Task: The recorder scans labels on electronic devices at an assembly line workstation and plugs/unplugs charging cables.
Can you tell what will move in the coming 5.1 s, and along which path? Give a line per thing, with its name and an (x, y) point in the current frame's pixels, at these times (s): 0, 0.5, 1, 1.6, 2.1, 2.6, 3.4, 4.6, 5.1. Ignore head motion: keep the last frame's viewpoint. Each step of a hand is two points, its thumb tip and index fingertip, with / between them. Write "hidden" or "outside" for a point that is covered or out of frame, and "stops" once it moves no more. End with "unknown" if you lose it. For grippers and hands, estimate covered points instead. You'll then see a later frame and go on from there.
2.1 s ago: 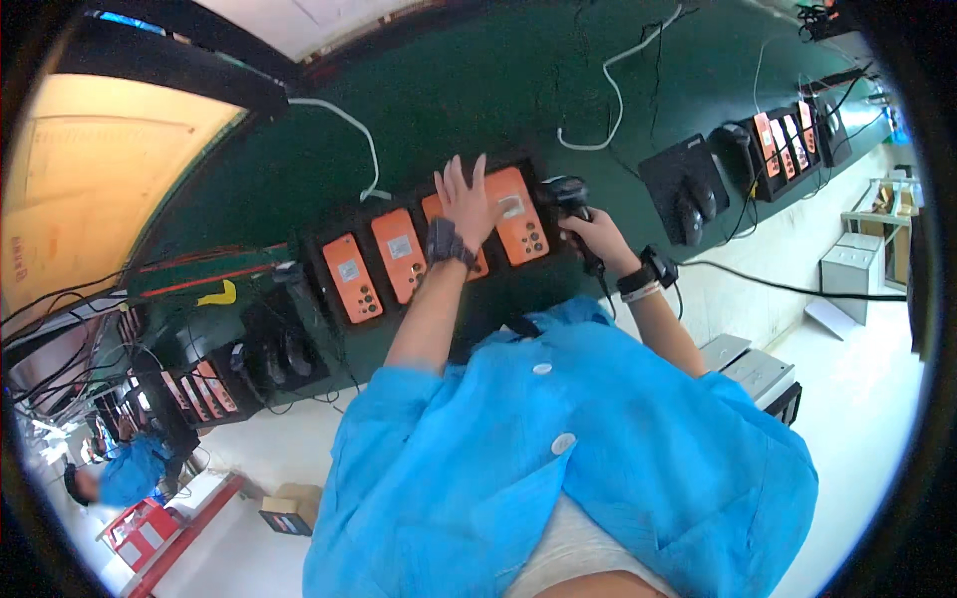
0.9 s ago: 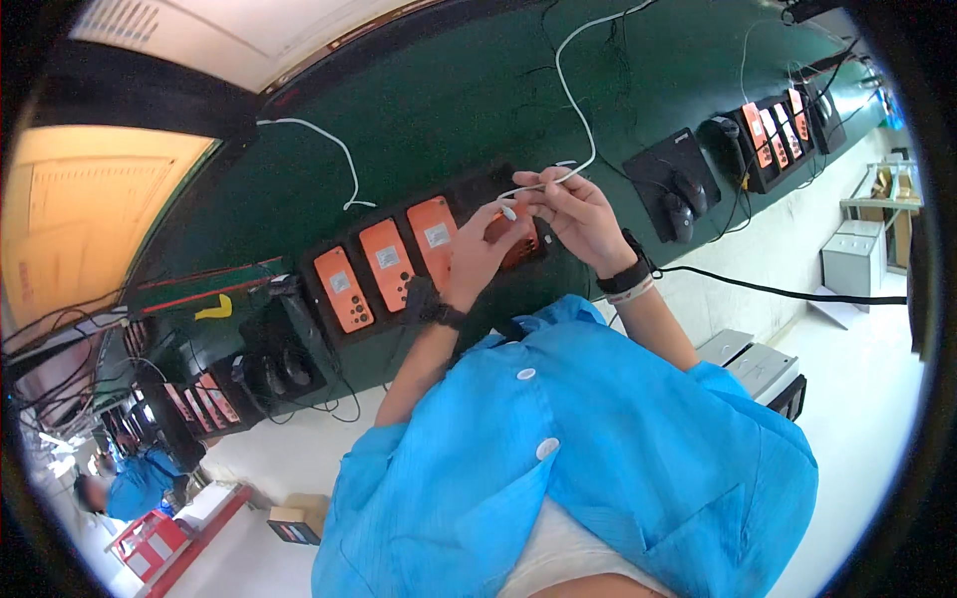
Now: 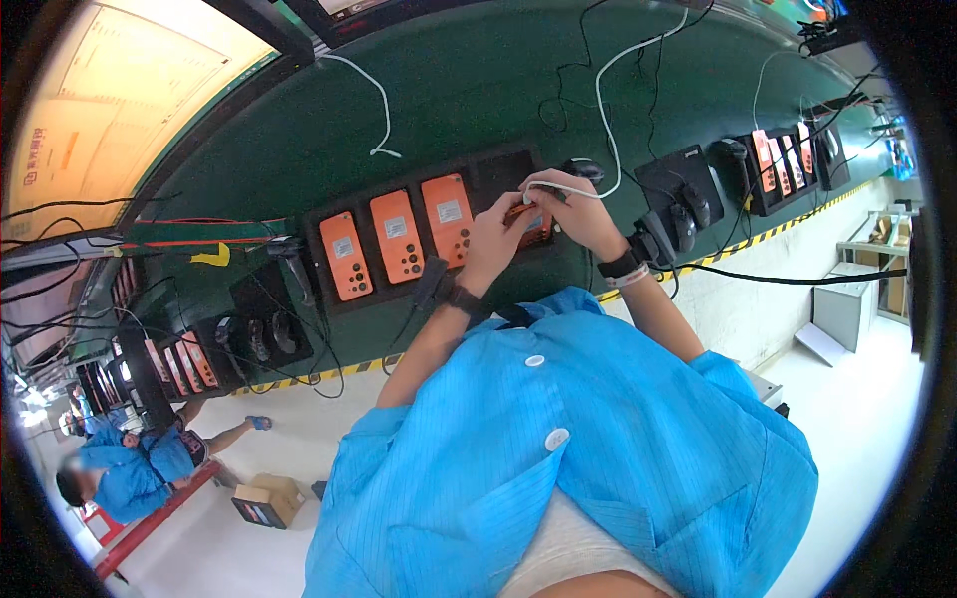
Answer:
orange phone with label: (531, 224) (526, 219) (511, 173) (507, 184) stops
orange phone with label: (345, 256) (345, 256) (345, 256) (345, 256) (345, 256) (345, 256) (345, 256) (347, 277) (343, 279)
black and gray barcode scanner: (292, 263) (292, 263) (292, 263) (303, 280) (323, 276) (315, 280) (310, 252) (295, 261) (295, 261)
white charging cable: (601, 105) (599, 106) (583, 89) stops
white charging cable: (380, 93) (380, 93) (380, 93) (311, 157) (321, 153) (348, 141) (377, 147) (325, 179) (341, 179)
left hand: (535, 212)/(528, 198) (528, 215)/(519, 196) (327, 279)/(311, 271) (326, 288)/(320, 279) (344, 284)/(350, 288) (336, 284)/(346, 299) (325, 257)/(299, 257) (336, 274)/(335, 264) (329, 288)/(320, 272)
right hand: (535, 195)/(528, 190) (533, 199)/(527, 186) (450, 149)/(458, 122) (362, 234)/(362, 214) (359, 232)/(358, 209) (367, 234)/(360, 205) (368, 254)/(376, 240) (317, 260)/(316, 255) (321, 266)/(315, 255)

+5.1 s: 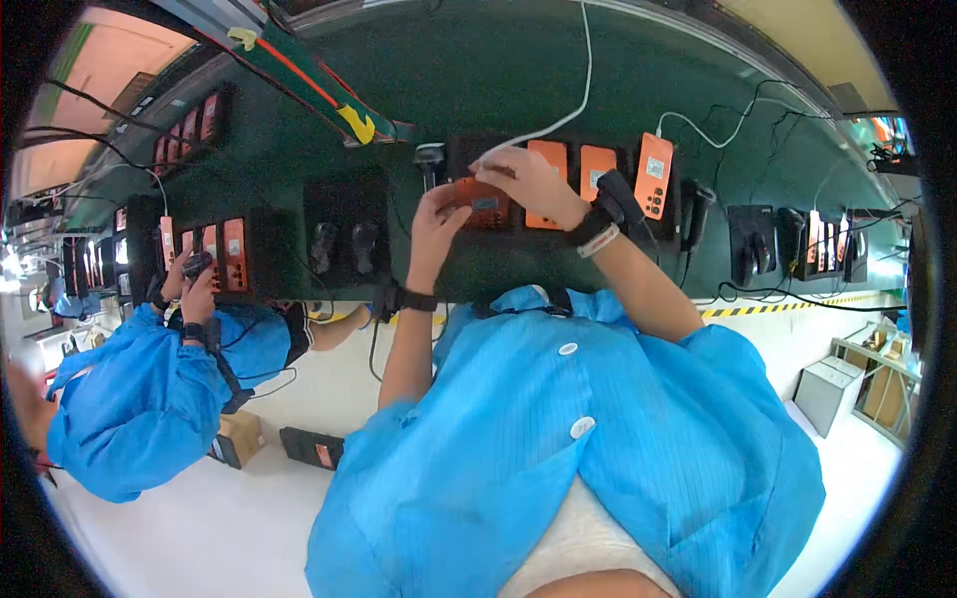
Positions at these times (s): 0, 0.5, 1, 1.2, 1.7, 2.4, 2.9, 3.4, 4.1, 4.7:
orange phone with label: (481, 203) (494, 167) stops
white charging cable: (582, 102) (539, 62) (539, 62) (539, 62) (539, 62) hidden hidden hidden hidden hidden
white charging cable: hidden hidden hidden hidden (876, 217) (876, 217) (874, 226) (873, 212) (881, 207) (890, 237)
left hand: (464, 207)/(456, 187) (479, 336)/(482, 334) (545, 332)/(535, 330) (614, 337)/(607, 330) (755, 328)/(750, 322) (843, 259)/(837, 251) (821, 230)/(819, 210) stops
right hand: (486, 177)/(478, 164) (567, 197)/(562, 184) (654, 418)/(649, 416) (655, 419)/(649, 417) (730, 368)/(723, 363) (838, 222)/(842, 216) (835, 216)/(829, 214) (828, 216)/(825, 218) (827, 239)/(829, 237) (829, 259)/(832, 250)

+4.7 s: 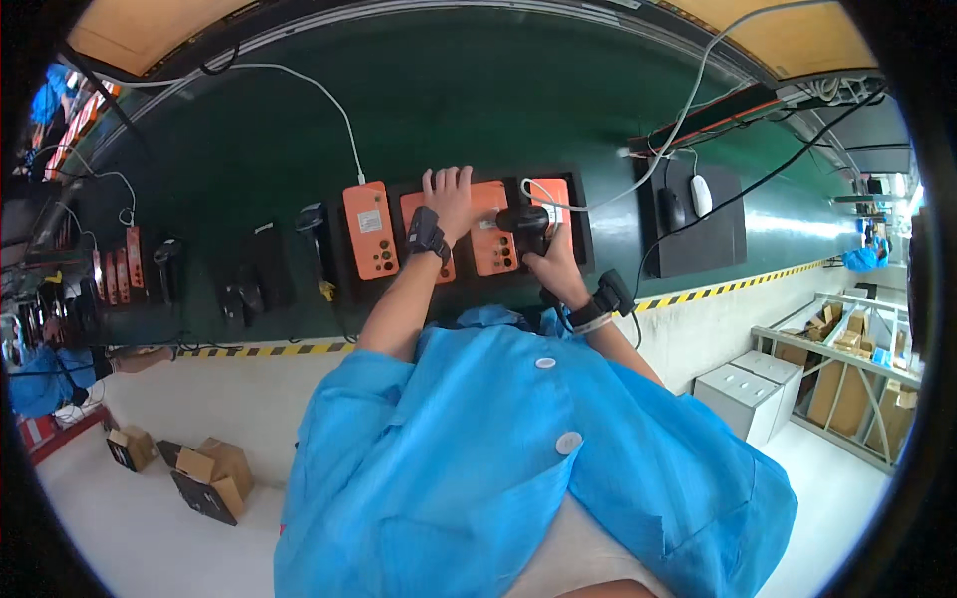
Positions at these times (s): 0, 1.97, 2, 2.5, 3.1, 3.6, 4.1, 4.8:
orange phone with label: (492, 229) (492, 229) (492, 229) (492, 229) (497, 246) (501, 241) (495, 202) (495, 202)
black barcode scanner: (528, 229) (599, 185) (601, 185) (602, 198) stops
black barcode scanner with yellow tip: (316, 242) (316, 242) (316, 242) (316, 242) (316, 242) (316, 242) (316, 242) (333, 225)
white charging cable: (668, 142) (713, 68) (711, 68) (674, 95) (656, 192) (644, 160) (636, 38) (636, 38)
white charging cable: (269, 66) (269, 66) (269, 66) (269, 66) (269, 66) (269, 66) (263, 89) (251, 90)
left hand: (491, 209)/(466, 167) (482, 212)/(470, 191) (483, 211)/(470, 190) (487, 201)/(471, 185) (497, 232)/(496, 216) (473, 241)/(468, 228) (373, 276)/(375, 274) (357, 235)/(339, 237)
right hand: (528, 251)/(547, 230) (591, 197)/(614, 191) (593, 194)/(615, 189) (574, 203)/(573, 202) (510, 211)/(504, 206) (500, 225)/(498, 207) (384, 174)/(390, 164) (384, 179)/(392, 186)

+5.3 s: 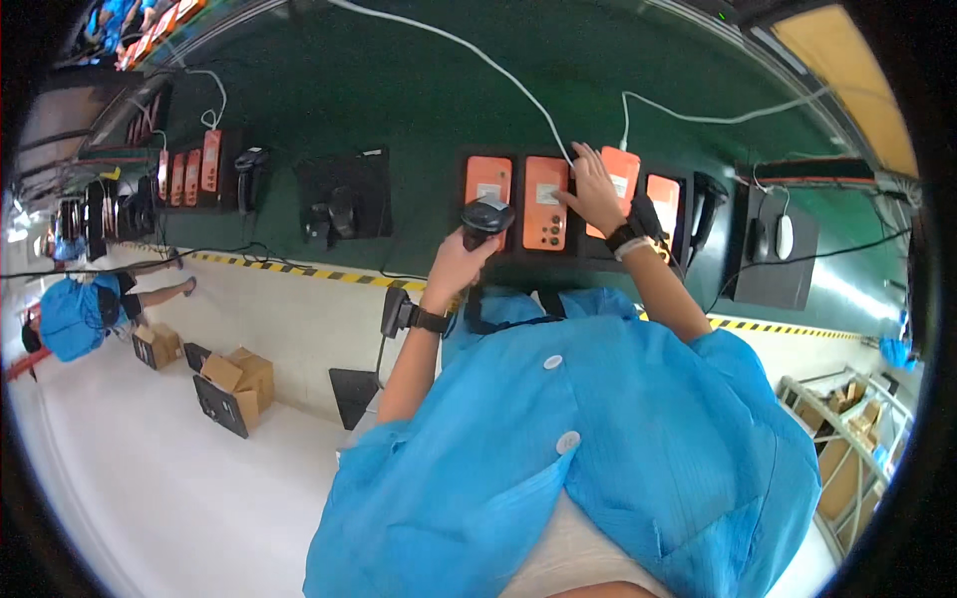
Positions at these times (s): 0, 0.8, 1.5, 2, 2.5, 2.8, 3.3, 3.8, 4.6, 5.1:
orange phone with label: (546, 203) (546, 203) (546, 203) (546, 203) (546, 203) (546, 203) (544, 216) (553, 228) (557, 227) (554, 187)
black barcode scanner with yellow tip: (483, 224) (535, 219) (537, 216) (533, 218) (483, 185) (431, 155) (437, 174) stops
white charging cable: (478, 52) (425, 22) (424, 24) (428, 28) (439, 20) (427, 33) (466, 38) (629, 52) (539, 11) (560, 15)
left hand: (497, 242)/(485, 245) (546, 230)/(527, 245) (549, 228)/(533, 241) (547, 232)/(529, 245) (495, 194)/(471, 187) (440, 164)/(425, 165) (538, 189)/(535, 184) (554, 217)/(550, 202) (544, 222)/(529, 199) (398, 302)/(401, 292)
right hand: (560, 194)/(577, 169) (551, 189)/(567, 160) (553, 181)/(563, 160) (563, 174)/(565, 159) (556, 189)/(568, 172) (532, 212)/(546, 201) (557, 220)/(568, 209) (571, 206)/(565, 194) (574, 204)/(570, 196) (471, 231)/(478, 225)

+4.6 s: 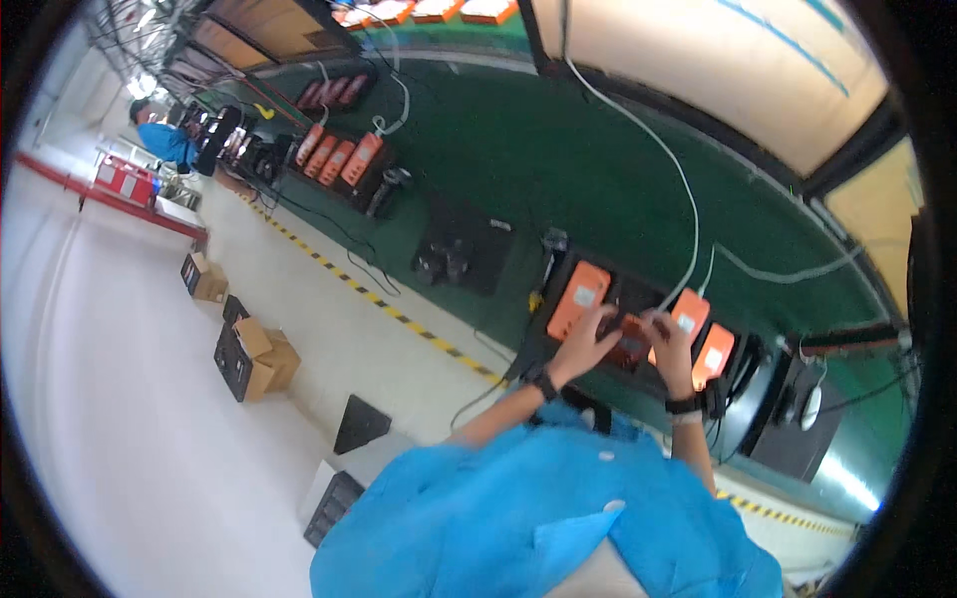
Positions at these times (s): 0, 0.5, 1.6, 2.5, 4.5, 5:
orange phone with label: (336, 163) (336, 163) (336, 163) (336, 163) (360, 176) (355, 173)
orange phone with label: (627, 339) (636, 306) hidden hidden hidden hidden
black barcode scanner: (389, 187) (389, 187) (389, 187) (403, 193) (421, 208) (356, 181)
white charging cable: (404, 93) (404, 93) (427, 120) (450, 155) (473, 163) (382, 133)
left hand: (618, 331)/(613, 309) (470, 353)/(474, 347) (304, 244)/(308, 247) (354, 167)/(363, 142) (363, 170)/(371, 166) (360, 166)/(365, 156)
right hand: (646, 325)/(646, 318) (557, 320)/(563, 318) (404, 138)/(411, 146) (414, 199)/(427, 203) (421, 209)/(437, 221) (347, 194)/(363, 191)

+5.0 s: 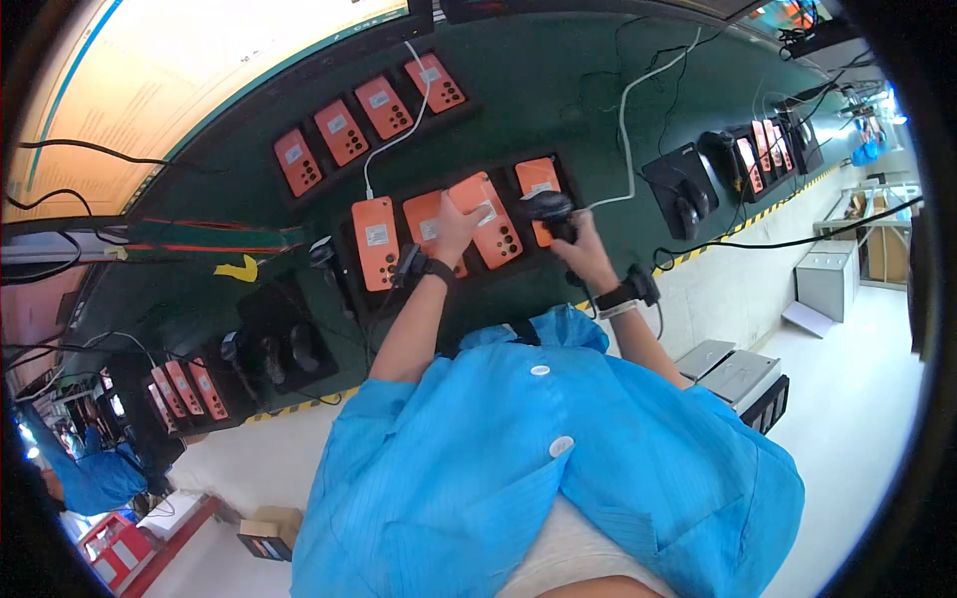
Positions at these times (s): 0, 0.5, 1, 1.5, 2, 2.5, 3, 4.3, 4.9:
orange phone with label: (487, 220) (481, 217) (497, 225) (505, 232) (505, 233) (493, 208) stops
black barcode scanner: (552, 215) (514, 229) (607, 188) stops
black and gray barcode scanner: (329, 265) (329, 265) (329, 265) (329, 265) (329, 265) (329, 265) (329, 265) (420, 260) (431, 250)
white charging cable: (624, 120) (612, 107) (650, 96) (617, 110) (610, 113) (578, 93) stops
white charging cable: (417, 120) (417, 120) (417, 120) (417, 120) (417, 120) (417, 120) (391, 139) (455, 124) (457, 122)
left hand: (486, 205)/(463, 193) (487, 208)/(465, 194) (503, 216)/(488, 202) (510, 224)/(503, 212) (512, 228)/(504, 210) (427, 235)/(423, 227) (336, 288)/(323, 287) (432, 269)/(426, 265) (446, 264)/(442, 269)
right hand: (552, 240)/(570, 218) (516, 257)/(532, 230) (601, 186)/(616, 184) (509, 194)/(507, 194) (498, 202)/(497, 201) (491, 153)/(495, 133) (354, 204)/(360, 200) (444, 210)/(437, 190) (443, 215)/(440, 189)

